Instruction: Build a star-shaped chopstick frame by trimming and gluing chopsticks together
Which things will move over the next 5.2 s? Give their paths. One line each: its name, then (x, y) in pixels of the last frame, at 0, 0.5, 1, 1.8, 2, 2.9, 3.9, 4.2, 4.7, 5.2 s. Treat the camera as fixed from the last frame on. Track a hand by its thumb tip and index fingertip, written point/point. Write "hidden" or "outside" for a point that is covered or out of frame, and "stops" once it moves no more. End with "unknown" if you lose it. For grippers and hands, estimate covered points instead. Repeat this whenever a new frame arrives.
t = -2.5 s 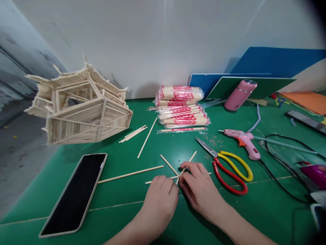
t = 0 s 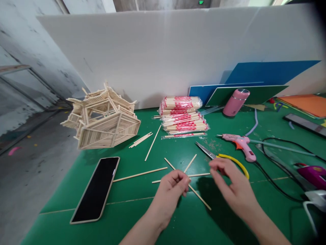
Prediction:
scissors with red and yellow handles: (216, 159) (218, 162) (206, 184) (200, 186) (200, 186) (201, 189) (204, 192) (204, 193) (204, 196) (205, 197)
left hand: (190, 178)/(189, 184) (183, 167)/(181, 171) (181, 167)/(180, 172) (177, 169)/(176, 170) (177, 169)/(177, 171) (178, 170)/(178, 172) (181, 176)/(182, 180) (182, 176)/(182, 181) (182, 177)/(183, 181) (183, 178)/(184, 180)
right hand: (215, 173)/(211, 167) (229, 165)/(227, 165) (213, 194)/(207, 173) (205, 216)/(203, 180) (205, 217)/(201, 184) (200, 211)/(202, 187) (202, 216)/(204, 193) (205, 209)/(204, 194) (205, 214)/(200, 196) (205, 214)/(202, 199)

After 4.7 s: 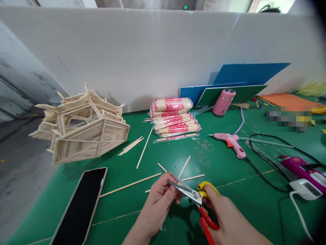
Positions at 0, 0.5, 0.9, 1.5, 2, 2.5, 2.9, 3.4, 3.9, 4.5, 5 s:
scissors with red and yellow handles: (201, 201) (201, 202) (201, 200) (202, 199) (216, 172) (217, 162) stops
single wooden chopstick: (169, 207) (172, 201) (172, 202) (168, 207) (168, 208) (170, 205) (171, 203) (170, 204) (176, 187) stops
left hand: (176, 186)/(178, 189) (178, 186)/(180, 189) (178, 186)/(181, 192) (180, 188)/(180, 192) (177, 181)/(176, 189) (182, 181)/(180, 188) (182, 179)/(180, 187) (174, 188)/(175, 190) (176, 194)/(175, 196) (176, 194)/(178, 193) (177, 195)/(178, 193)
right hand: (203, 221)/(196, 202) (203, 222)/(199, 205) (205, 218)/(201, 201) (207, 217)/(202, 203) (213, 178)/(215, 174) (219, 169)/(218, 160) (186, 183)/(179, 180) (183, 189)/(180, 191) (183, 188)/(181, 187) (183, 187)/(179, 188) (182, 185)/(178, 186)

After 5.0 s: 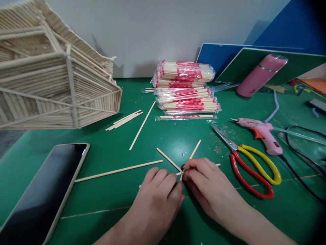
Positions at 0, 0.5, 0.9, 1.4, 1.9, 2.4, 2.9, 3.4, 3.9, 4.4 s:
single wooden chopstick: (181, 178) (180, 177) (180, 177) (180, 178) (181, 176) (181, 177) (181, 178) (181, 180) (183, 210) hidden
star-shaped chopstick frame: (182, 173) (182, 171) (182, 172) (184, 171) (184, 171) (184, 171) (184, 171) (183, 172) (191, 177) (191, 177)
left hand: (183, 195)/(184, 189) (180, 192)/(185, 189) (179, 192)/(185, 190) (178, 195)/(187, 185) (184, 196)/(187, 181) (195, 206)/(189, 182) (186, 197)/(186, 187) (181, 190)/(183, 189) (207, 197)/(209, 206) (217, 196)/(211, 207)
right hand: (191, 181)/(184, 181) (190, 178)/(183, 181) (190, 177)/(186, 178) (195, 180)/(189, 179) (196, 181)/(190, 182) (195, 180)/(191, 184) (193, 180)/(186, 180) (189, 176)/(185, 179) (215, 197)/(211, 200) (226, 199)/(218, 202)

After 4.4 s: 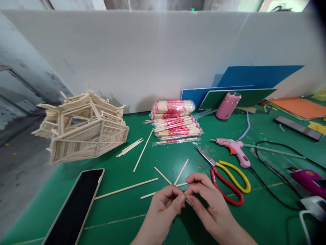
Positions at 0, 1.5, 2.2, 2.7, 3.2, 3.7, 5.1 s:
scissors with red and yellow handles: (219, 171) (199, 190) (193, 198) (194, 201) (195, 202) (196, 206) (205, 202)
single wooden chopstick: hidden hidden hidden (164, 207) (161, 215) (164, 211) (162, 214)
left hand: (186, 196)/(185, 206) (170, 177)/(170, 181) (169, 181)/(167, 181) (169, 184)/(170, 187) (172, 186)/(172, 188) (171, 188)/(173, 190) (174, 189)/(174, 194)
right hand: (192, 199)/(187, 200) (203, 225)/(200, 187) (197, 229)/(195, 187) (197, 229)/(191, 194) (197, 239)/(193, 200) (196, 230)/(192, 203) (199, 217)/(202, 198)

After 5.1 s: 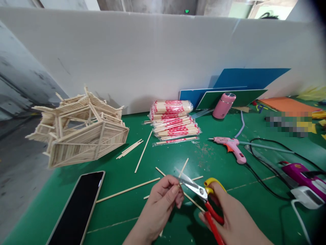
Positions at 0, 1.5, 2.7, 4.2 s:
scissors with red and yellow handles: (207, 197) (206, 191) hidden (198, 200)
single wooden chopstick: (169, 210) (180, 195) (179, 193) (168, 211)
left hand: (179, 186)/(179, 191) (184, 190)/(182, 199) (180, 188)/(179, 192) (174, 185)/(172, 185)
right hand: (202, 212)/(204, 194) (187, 194)/(192, 187) unknown

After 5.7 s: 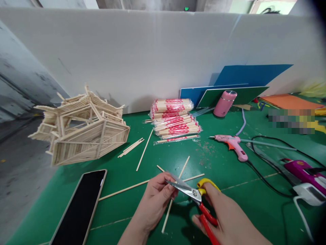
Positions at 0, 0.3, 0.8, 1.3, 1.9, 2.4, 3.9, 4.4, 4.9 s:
scissors with red and yellow handles: (201, 199) (201, 199) (201, 200) (202, 200) (212, 187) (221, 171) (206, 195) (205, 189) (208, 187)
single wooden chopstick: (169, 208) (170, 207) (170, 208) (170, 208) (170, 209) (171, 208) (172, 208) (183, 191) hidden
left hand: (176, 185)/(175, 187) (177, 186)/(175, 188) (176, 185)/(175, 187) (177, 186)/(177, 187) (179, 185)/(179, 192) (181, 182)/(179, 191) (180, 182)/(178, 190) (186, 187)/(184, 195) (187, 187)/(186, 190)
right hand: (197, 217)/(198, 194) (198, 219)/(201, 200) (196, 213)/(201, 199) (198, 212)/(202, 202) (202, 190)/(208, 188) (222, 176)/(226, 166) (199, 202)/(204, 197) (188, 190)/(191, 188) (199, 178)/(199, 178)

